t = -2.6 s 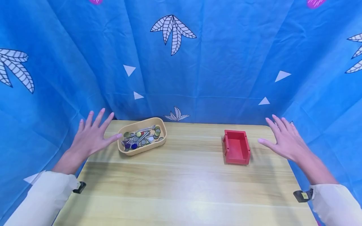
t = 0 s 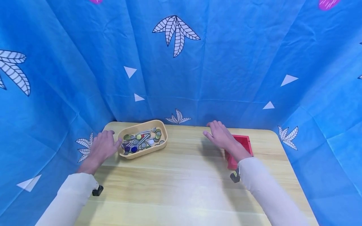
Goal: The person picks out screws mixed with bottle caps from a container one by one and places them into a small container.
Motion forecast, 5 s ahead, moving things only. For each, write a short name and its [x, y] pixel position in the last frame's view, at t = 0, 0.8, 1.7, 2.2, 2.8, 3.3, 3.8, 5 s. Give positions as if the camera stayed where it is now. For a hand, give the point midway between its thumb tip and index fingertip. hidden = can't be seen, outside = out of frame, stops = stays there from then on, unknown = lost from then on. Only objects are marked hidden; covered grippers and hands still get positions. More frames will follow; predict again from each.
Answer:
beige plastic tray: [143, 139] [143, 139] [143, 139] [142, 139] [146, 143] [149, 145] [152, 146] [164, 150]
left hand: [114, 135] [114, 141] [116, 146] [115, 147] [118, 152] [122, 154] [125, 155] [137, 157]
right hand: [204, 129] [190, 131] [177, 135] [172, 139] [171, 141] [173, 143] [176, 145] [188, 151]

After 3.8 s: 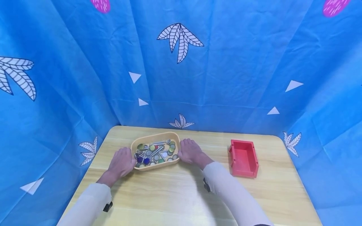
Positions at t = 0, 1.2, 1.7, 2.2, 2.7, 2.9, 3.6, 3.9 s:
beige plastic tray: [156, 151] [167, 155] [175, 156] [180, 157] [188, 156] [189, 156] stops
left hand: [128, 159] [140, 161] [147, 159] [153, 160] [160, 157] stops
right hand: [179, 149] [191, 156] [198, 160] [204, 160] [211, 161] stops

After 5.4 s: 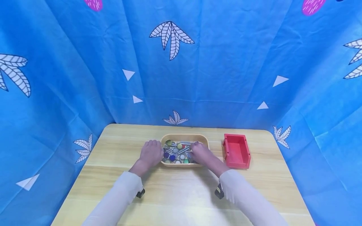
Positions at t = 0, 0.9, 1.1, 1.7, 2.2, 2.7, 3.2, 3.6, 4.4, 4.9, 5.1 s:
long silver screw: hidden hidden hidden hidden hidden hidden [198, 147] [205, 146] [215, 147] [219, 146] [223, 145]
right hand: [188, 152] [187, 159] [187, 159] [187, 158] [190, 158] [188, 154] [196, 149] [204, 148] [213, 148] [218, 148] [221, 147]

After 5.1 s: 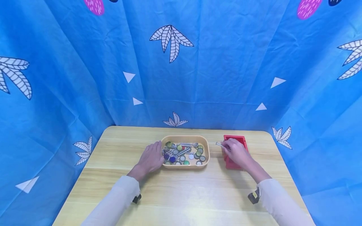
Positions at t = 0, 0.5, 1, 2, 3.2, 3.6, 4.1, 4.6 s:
long silver screw: [222, 146] [229, 145] [232, 144] [232, 145] hidden hidden hidden [233, 145]
right hand: [221, 148] [226, 147] [232, 145] [232, 146] [231, 151] [231, 151] [231, 148] [232, 142]

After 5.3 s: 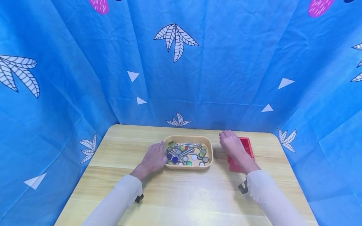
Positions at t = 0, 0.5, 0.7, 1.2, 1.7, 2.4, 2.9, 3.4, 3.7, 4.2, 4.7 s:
right hand: [220, 137] [203, 145] [199, 146] [193, 149] [189, 151] [187, 154] [186, 154] [186, 154] [188, 153] [193, 154] [198, 148]

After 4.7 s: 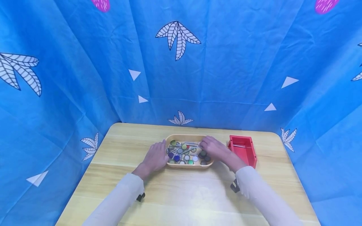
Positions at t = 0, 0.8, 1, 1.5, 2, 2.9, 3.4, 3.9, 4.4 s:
long silver screw: [197, 146] [212, 146] [217, 144] [226, 143] [232, 143] [239, 144] [240, 146] [239, 146] hidden
right hand: [200, 148] [214, 148] [219, 146] [227, 145] [234, 144] [241, 146] [242, 148] [240, 148] [238, 151]

